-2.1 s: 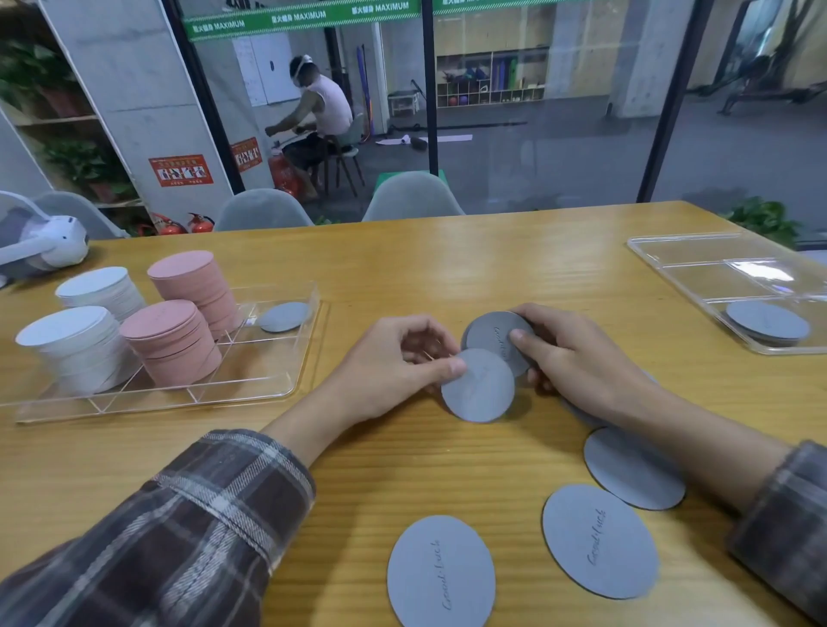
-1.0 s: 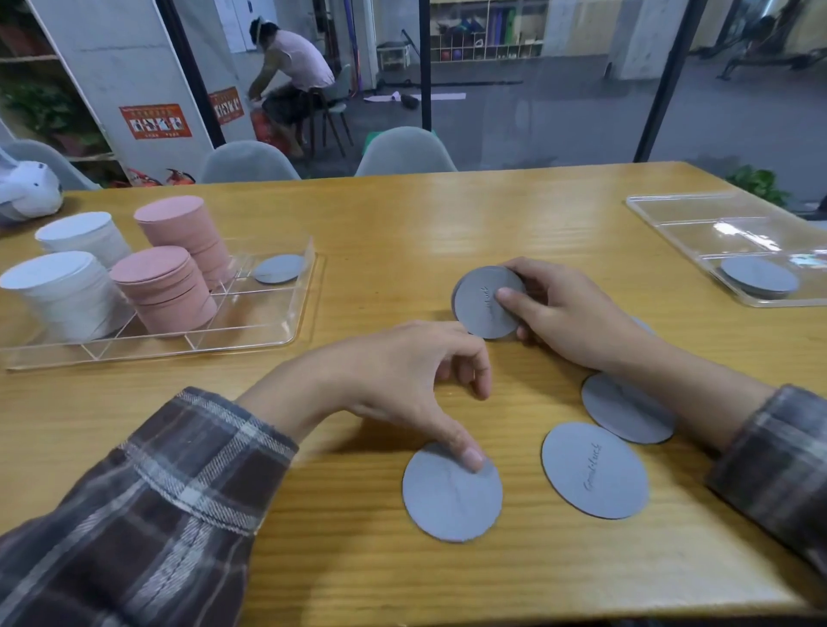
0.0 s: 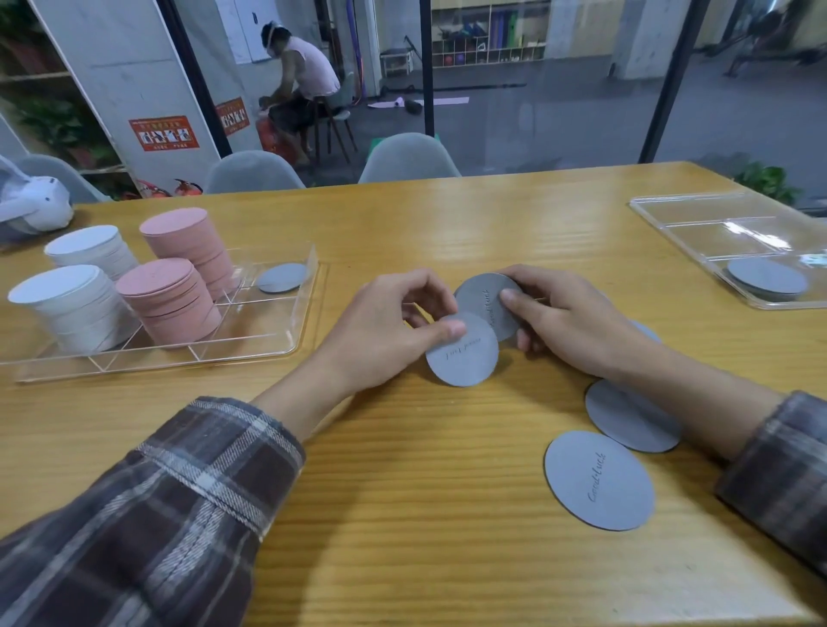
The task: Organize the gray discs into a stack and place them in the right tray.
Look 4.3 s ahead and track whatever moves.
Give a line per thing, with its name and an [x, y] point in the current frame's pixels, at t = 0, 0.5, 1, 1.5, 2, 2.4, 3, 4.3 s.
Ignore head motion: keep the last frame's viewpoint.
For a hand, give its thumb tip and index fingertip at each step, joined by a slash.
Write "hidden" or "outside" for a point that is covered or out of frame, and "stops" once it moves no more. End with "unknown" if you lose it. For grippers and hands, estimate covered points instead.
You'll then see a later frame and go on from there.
stack of gray discs: [490, 304] [490, 306] [539, 283] [533, 297] [527, 310] [578, 286] [579, 288] [606, 269]
gray disc: [463, 349] [488, 306] hidden hidden hidden hidden hidden hidden
gray disc: [598, 480] [598, 480] [596, 478] [530, 370] [528, 308] hidden hidden hidden
gray disc: [633, 415] [633, 415] [633, 415] [633, 415] [633, 415] [633, 409] [577, 358] hidden
gray disc: [642, 336] [642, 336] [642, 336] [642, 336] [642, 336] [642, 336] [642, 336] [614, 338]
left hand: [461, 330]/[452, 316] [480, 306]/[452, 285] [591, 477]/[590, 408] [527, 363]/[519, 336] [521, 302]/[498, 291] [626, 405]/[589, 364] [563, 344]/[558, 323] [586, 350]/[598, 316]
right hand: [506, 289]/[482, 289] [501, 295]/[484, 297] [557, 274]/[538, 263] [553, 285]/[519, 268] [540, 299]/[510, 291] [595, 276]/[573, 261] [603, 272]/[572, 260] [617, 259]/[603, 243]

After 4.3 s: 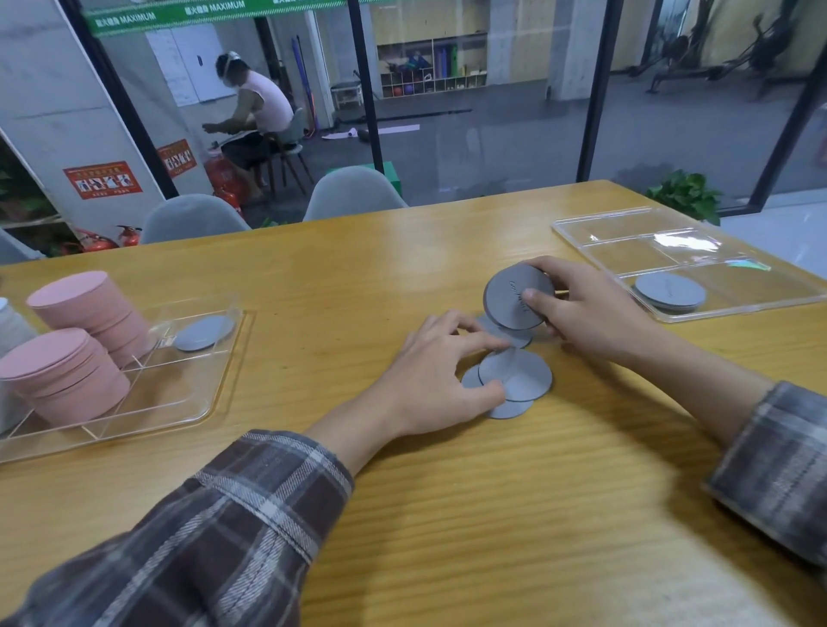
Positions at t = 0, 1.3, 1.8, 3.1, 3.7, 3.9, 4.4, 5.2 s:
stack of gray discs: [518, 297] [517, 298] [522, 290] [496, 312] [466, 319] [466, 315] [437, 315] [183, 299]
gray disc: [498, 393] [498, 393] [498, 393] [469, 363] [449, 323] hidden hidden hidden
gray disc: [505, 332] [505, 332] [479, 336] hidden hidden hidden hidden hidden
left hand: [500, 384]/[513, 345] [490, 334]/[480, 344] [470, 342]/[469, 315] [466, 347]/[459, 331] [447, 312]/[430, 294] [441, 315]/[446, 295] [406, 309]/[414, 318] [149, 306]/[171, 283]
right hand: [526, 288]/[513, 272] [525, 295]/[517, 259] [524, 286]/[520, 249] [511, 296]/[487, 279] [481, 308]/[460, 290] [484, 312]/[465, 300] [451, 305]/[443, 291] [207, 281]/[212, 280]

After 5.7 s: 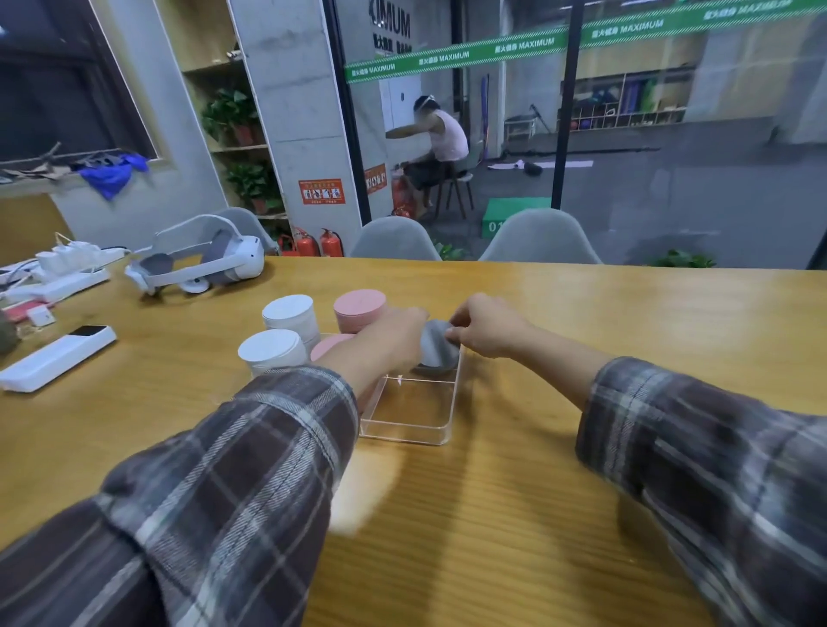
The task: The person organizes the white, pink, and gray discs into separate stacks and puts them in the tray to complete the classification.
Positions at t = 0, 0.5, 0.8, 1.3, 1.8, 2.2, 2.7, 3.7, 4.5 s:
small stack of gray discs: outside outside outside outside outside outside outside [501, 353] [433, 349]
left hand: [402, 348]/[419, 318] [403, 347]/[427, 321] [520, 340]/[501, 308] [809, 444]/[759, 373] outside outside outside/[825, 421] [467, 418]/[462, 390] [461, 421]/[460, 393]
right hand: [449, 328]/[453, 334] [449, 332]/[450, 327] [521, 340]/[520, 320] outside outside outside outside [487, 374]/[493, 341] [421, 361]/[433, 342]

